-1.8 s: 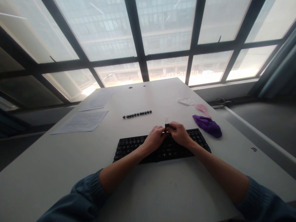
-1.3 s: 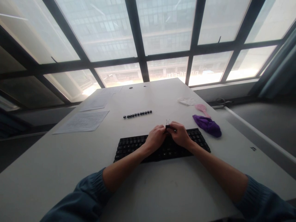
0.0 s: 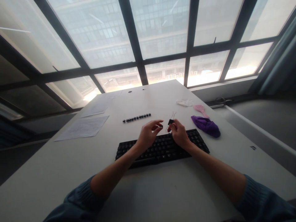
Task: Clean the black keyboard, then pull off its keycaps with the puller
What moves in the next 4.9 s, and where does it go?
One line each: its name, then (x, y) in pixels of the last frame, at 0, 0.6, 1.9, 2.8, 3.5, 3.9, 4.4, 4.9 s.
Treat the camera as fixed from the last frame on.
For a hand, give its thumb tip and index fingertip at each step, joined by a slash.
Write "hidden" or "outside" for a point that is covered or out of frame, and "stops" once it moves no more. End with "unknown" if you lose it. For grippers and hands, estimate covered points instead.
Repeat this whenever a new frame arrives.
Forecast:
black keycap: (161, 126) (151, 109) (152, 113) stops
black keycap: hidden hidden hidden hidden hidden hidden (170, 130) (156, 117)
left hand: (161, 127)/(163, 123) (152, 111)/(153, 106) (151, 107)/(152, 105) (168, 135)/(171, 132) (169, 135)/(170, 135) (169, 133)/(170, 133) (170, 134)/(172, 131) (158, 118)/(159, 115)
right hand: (170, 124)/(170, 127) (170, 125)/(170, 128) (172, 123)/(171, 125) (170, 127)/(169, 130) (170, 130)/(170, 133) (170, 128)/(170, 131) (173, 124)/(174, 128) (174, 122)/(173, 126)

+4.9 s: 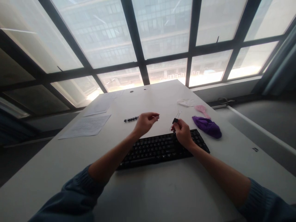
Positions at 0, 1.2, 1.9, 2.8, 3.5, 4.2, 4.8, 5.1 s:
left hand: (159, 118)/(159, 115) (156, 113)/(157, 109) (169, 131)/(172, 128) (170, 133)/(173, 132) (170, 133)/(174, 132) (176, 134)/(175, 133) (175, 132)/(177, 132) (175, 131)/(175, 130)
right hand: (174, 123)/(174, 126) (174, 123)/(174, 127) (177, 123)/(177, 126) (175, 126)/(175, 130) stops

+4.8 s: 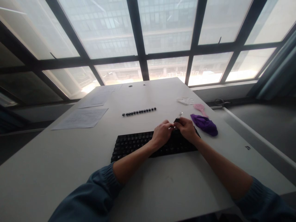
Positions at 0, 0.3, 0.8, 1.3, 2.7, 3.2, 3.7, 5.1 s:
black wire keycap puller: (177, 121) (176, 120) (180, 117) (181, 116) (181, 116) (180, 115) (184, 115) (177, 121)
black keycap: hidden hidden (175, 126) (162, 109) (158, 107) stops
left hand: (173, 128)/(175, 128) (173, 127)/(173, 126) (174, 128)/(177, 125) (163, 109)/(163, 108) (158, 109)/(160, 105) (158, 110)/(161, 105) (159, 107)/(161, 105) (175, 128)/(176, 129)
right hand: (174, 124)/(175, 125) (174, 123)/(174, 124) (177, 119)/(178, 122) (177, 118)/(178, 121) (177, 117)/(177, 120) (177, 117)/(177, 120) (180, 115)/(180, 118) (176, 124)/(176, 126)

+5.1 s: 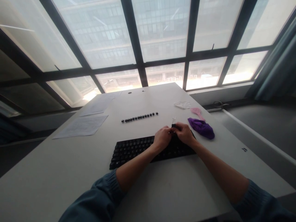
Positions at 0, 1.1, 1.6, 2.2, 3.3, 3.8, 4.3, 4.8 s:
black wire keycap puller: (173, 126) (174, 123) (176, 121) stops
black keycap: hidden hidden hidden (174, 130) (160, 110) stops
left hand: (173, 133)/(173, 134) (173, 129)/(173, 126) (173, 133)/(176, 129) (173, 132)/(177, 129) (160, 112)/(161, 110) (158, 115)/(158, 110) (157, 114)/(158, 110) (159, 114)/(159, 109)
right hand: (173, 129)/(173, 131) (173, 126)/(173, 127) (174, 124)/(174, 125) stops

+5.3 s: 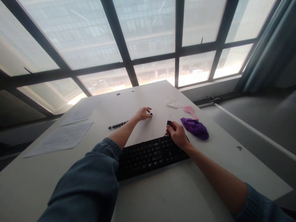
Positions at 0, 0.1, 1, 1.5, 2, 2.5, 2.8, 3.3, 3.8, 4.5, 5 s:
black wire keycap puller: (169, 123) (170, 123) (167, 128) (168, 128) (169, 126) (173, 122) (173, 122) (172, 122) (172, 122) (160, 123) (96, 156)
black keycap: hidden hidden hidden hidden hidden (169, 133) (155, 116) (155, 111) (155, 114) stops
left hand: (151, 116)/(152, 110) (152, 115)/(151, 109) (167, 140)/(168, 137) (169, 136)/(170, 136) (168, 134)/(169, 132) (170, 133)/(171, 131) (156, 118)/(156, 115) (155, 112)/(156, 110) (154, 112)/(153, 107) (101, 155)/(105, 153) (94, 167)/(100, 163)
right hand: (167, 126)/(168, 129) (168, 125)/(168, 128) (167, 131)/(166, 134) (168, 130)/(167, 132) (168, 128)/(167, 130) (171, 125)/(171, 127) (170, 124)/(171, 127) (170, 124)/(170, 127) (170, 124)/(170, 127) (157, 126)/(159, 129) (96, 161)/(100, 164)

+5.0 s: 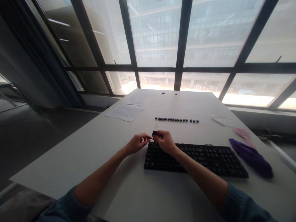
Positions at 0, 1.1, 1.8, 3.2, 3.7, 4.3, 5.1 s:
black wire keycap puller: (154, 133) (148, 141) (150, 140) (158, 131) (158, 131) (158, 131) (157, 135)
black keycap: hidden hidden hidden (150, 126) (155, 120) stops
left hand: (149, 140)/(152, 140) (151, 148)/(148, 149) (150, 145)/(152, 145) (152, 126)/(151, 124) (154, 122)/(155, 119) (155, 122)/(155, 119) (153, 130)/(155, 128)
right hand: (154, 137)/(155, 140) (150, 144)/(148, 147) (152, 143)/(152, 146) (157, 133)/(157, 136) (156, 133)/(157, 136) (156, 133)/(157, 136) (157, 137)/(158, 142)

